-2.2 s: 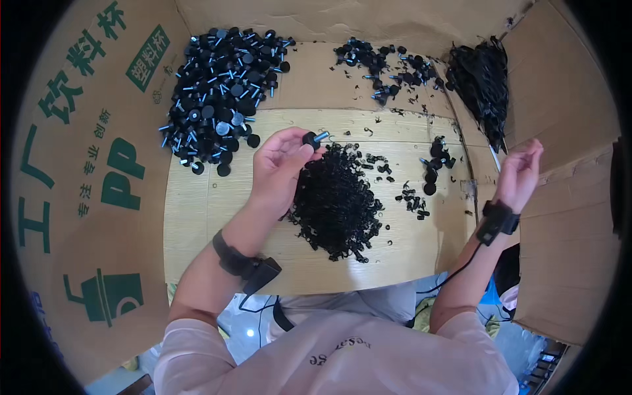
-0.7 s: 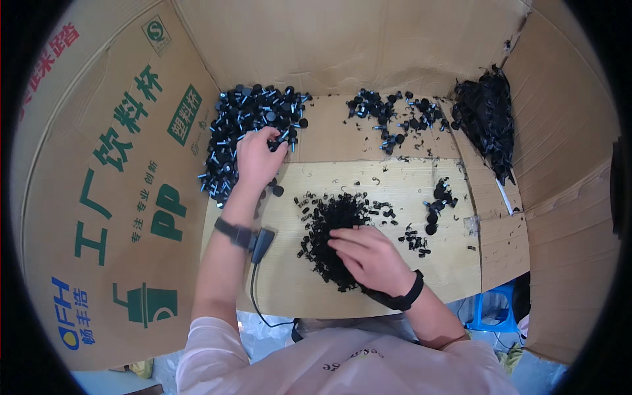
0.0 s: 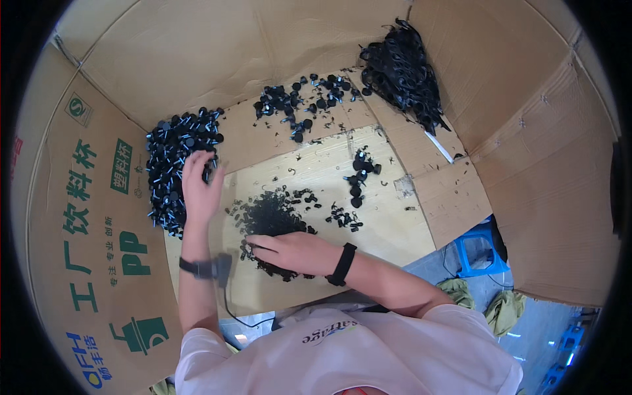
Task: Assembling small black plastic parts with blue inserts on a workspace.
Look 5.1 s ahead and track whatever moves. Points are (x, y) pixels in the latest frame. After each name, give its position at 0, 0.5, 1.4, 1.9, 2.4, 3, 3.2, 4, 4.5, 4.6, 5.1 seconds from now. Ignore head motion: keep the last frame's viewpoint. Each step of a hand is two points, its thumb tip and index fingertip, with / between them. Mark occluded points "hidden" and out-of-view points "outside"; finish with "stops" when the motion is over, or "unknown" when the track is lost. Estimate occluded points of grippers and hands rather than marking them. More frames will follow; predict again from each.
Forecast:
black round-headed part with bluish threaded stud: (360, 156) (360, 156) (318, 177) (268, 201) (276, 197) (278, 204) (280, 204) (274, 199) (278, 206) (279, 209) (277, 203)
left hand: (219, 171)/(211, 156) (237, 245)/(229, 231) (288, 230)/(278, 202) (263, 209)/(259, 197) (270, 203)/(269, 191) (275, 209)/(274, 193) (276, 210)/(276, 194) (269, 206)/(266, 192) (274, 212)/(274, 198) (274, 215)/(275, 202) (274, 212)/(270, 199)
right hand: (275, 262)/(265, 255) (331, 189)/(322, 181) (323, 170)/(322, 169) (292, 186)/(291, 187) (284, 204)/(279, 195) (286, 207)/(284, 201) (288, 205)/(286, 200) (288, 205)/(290, 204) (283, 206)/(282, 203) (285, 206)/(284, 206) (285, 201)/(282, 204)

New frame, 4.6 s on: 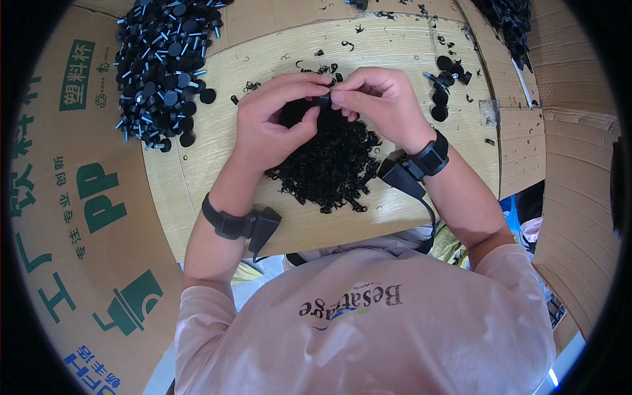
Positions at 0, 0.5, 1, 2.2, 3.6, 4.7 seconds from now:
black round-headed part with bluish threaded stud: (324, 101) (321, 90) (320, 91) (296, 78) (279, 74) hidden
left hand: (315, 109)/(323, 89) (316, 105)/(316, 84) (312, 103)/(316, 79) (295, 93)/(288, 68) (292, 92)/(276, 75) (228, 48)/(222, 47)
right hand: (336, 98)/(333, 96) (339, 90)/(330, 93) (344, 83)/(347, 73) (590, 102)/(582, 91) (381, 61)/(373, 57) (451, 111)/(451, 103)

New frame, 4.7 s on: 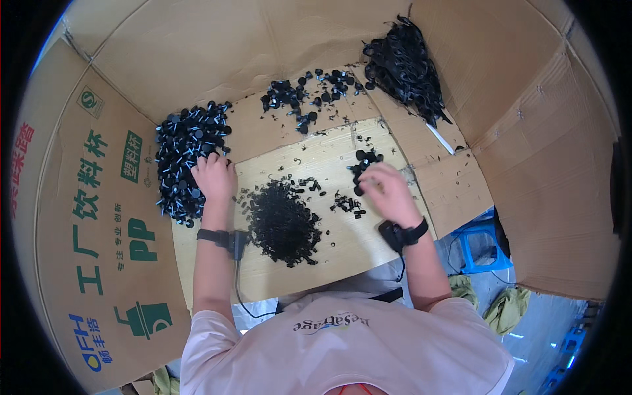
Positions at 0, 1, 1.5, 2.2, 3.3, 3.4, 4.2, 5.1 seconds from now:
black round-headed part with bluish threaded stud: hidden (280, 182) (283, 187) (266, 182) (275, 188) (275, 188) (277, 194) (270, 187)
left hand: (230, 165)/(226, 164) (276, 194)/(270, 177) (278, 195)/(275, 180) (266, 191)/(259, 174) (270, 193)/(269, 181) (269, 193)/(269, 181) (275, 199)/(274, 183) (268, 195)/(264, 180)
right hand: (365, 186)/(364, 180) (283, 181)/(286, 181) (285, 184)/(290, 182) (284, 185)/(284, 187) (283, 195)/(279, 187) (283, 195)/(279, 187) (284, 193)/(282, 192) (279, 189)/(278, 192)

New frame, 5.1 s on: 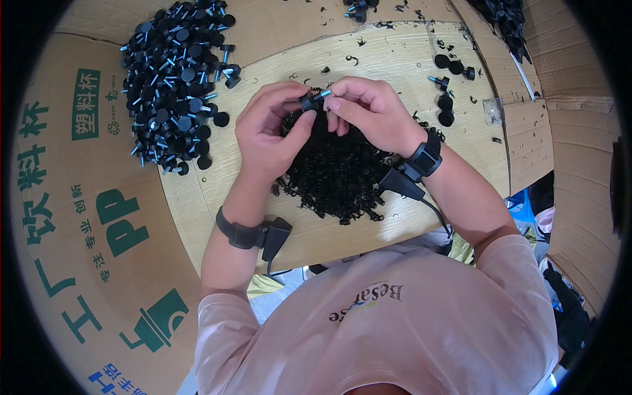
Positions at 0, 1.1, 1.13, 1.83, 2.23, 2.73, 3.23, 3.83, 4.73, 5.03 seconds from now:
black round-headed part with bluish threaded stud: (311, 102) (308, 107) (303, 105) (304, 101) (317, 107) (327, 107) (316, 99) (327, 109) (322, 108) (314, 94)
left hand: (309, 116)/(304, 90) (310, 116)/(315, 100) (309, 115)/(312, 97) (293, 97)/(297, 83) (310, 104)/(311, 88) (327, 118)/(322, 95) (314, 110)/(308, 87) (327, 119)/(323, 97) (320, 113)/(324, 101) (308, 109)/(303, 91)
right hand: (330, 105)/(326, 109) (333, 95)/(328, 100) (334, 93)/(328, 99) (334, 100)/(330, 95) (328, 108)/(322, 98) (335, 96)/(330, 100) (333, 107)/(321, 97) (336, 106)/(332, 101) (333, 99)/(328, 100) (352, 71)/(348, 73)

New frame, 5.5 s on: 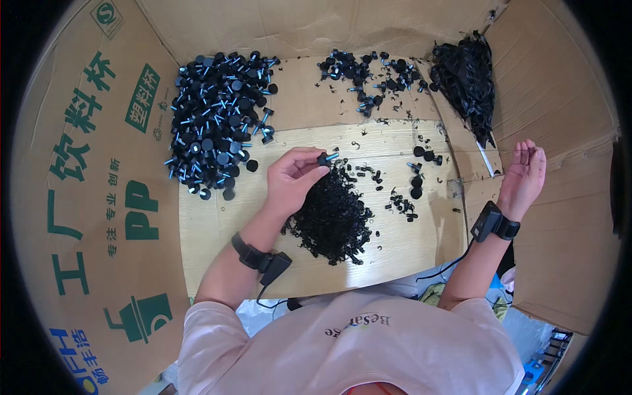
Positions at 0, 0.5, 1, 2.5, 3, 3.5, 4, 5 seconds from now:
black round-headed part with bluish threaded stud: (325, 159) (325, 160) (333, 162) (252, 156) hidden hidden hidden hidden
black round-headed part with bluish threaded stud: (416, 168) (416, 168) (416, 168) (416, 168) (411, 168) (407, 168) (328, 163) (313, 162)
left hand: (322, 169)/(319, 153) (322, 170)/(316, 153) (332, 175)/(326, 160) (262, 146)/(261, 143) (302, 160)/(300, 157) (313, 166)/(313, 158) (323, 170)/(325, 153) (310, 166)/(314, 153)
right hand: (538, 153)/(534, 146) (336, 169)/(334, 158) (341, 164)/(338, 162) (428, 181)/(430, 174) (415, 153)/(417, 150) (404, 167)/(406, 156) (336, 150)/(332, 144) (322, 157)/(316, 158)

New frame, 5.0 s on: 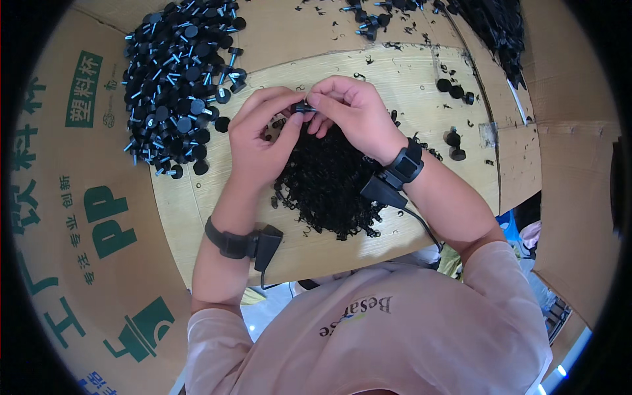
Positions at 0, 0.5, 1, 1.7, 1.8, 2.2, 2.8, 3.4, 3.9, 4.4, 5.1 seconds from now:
left hand: (297, 114)/(300, 95) (294, 114)/(298, 97) (293, 104)/(291, 90) (298, 115)/(302, 94) (299, 116)/(305, 97) (303, 120)/(314, 106) (297, 112)/(294, 91) (296, 112)/(292, 90) (295, 114)/(291, 93) (297, 116)/(288, 93) (290, 108)/(295, 83)
right hand: (313, 99)/(306, 102) (314, 96)/(303, 91) (312, 104)/(305, 99) (314, 99)/(308, 102) (314, 98)/(308, 100) (316, 93)/(310, 95) (321, 89)/(314, 90) (311, 107)/(305, 94) (310, 109)/(304, 97) (384, 75)/(385, 74) (562, 84)/(558, 75)

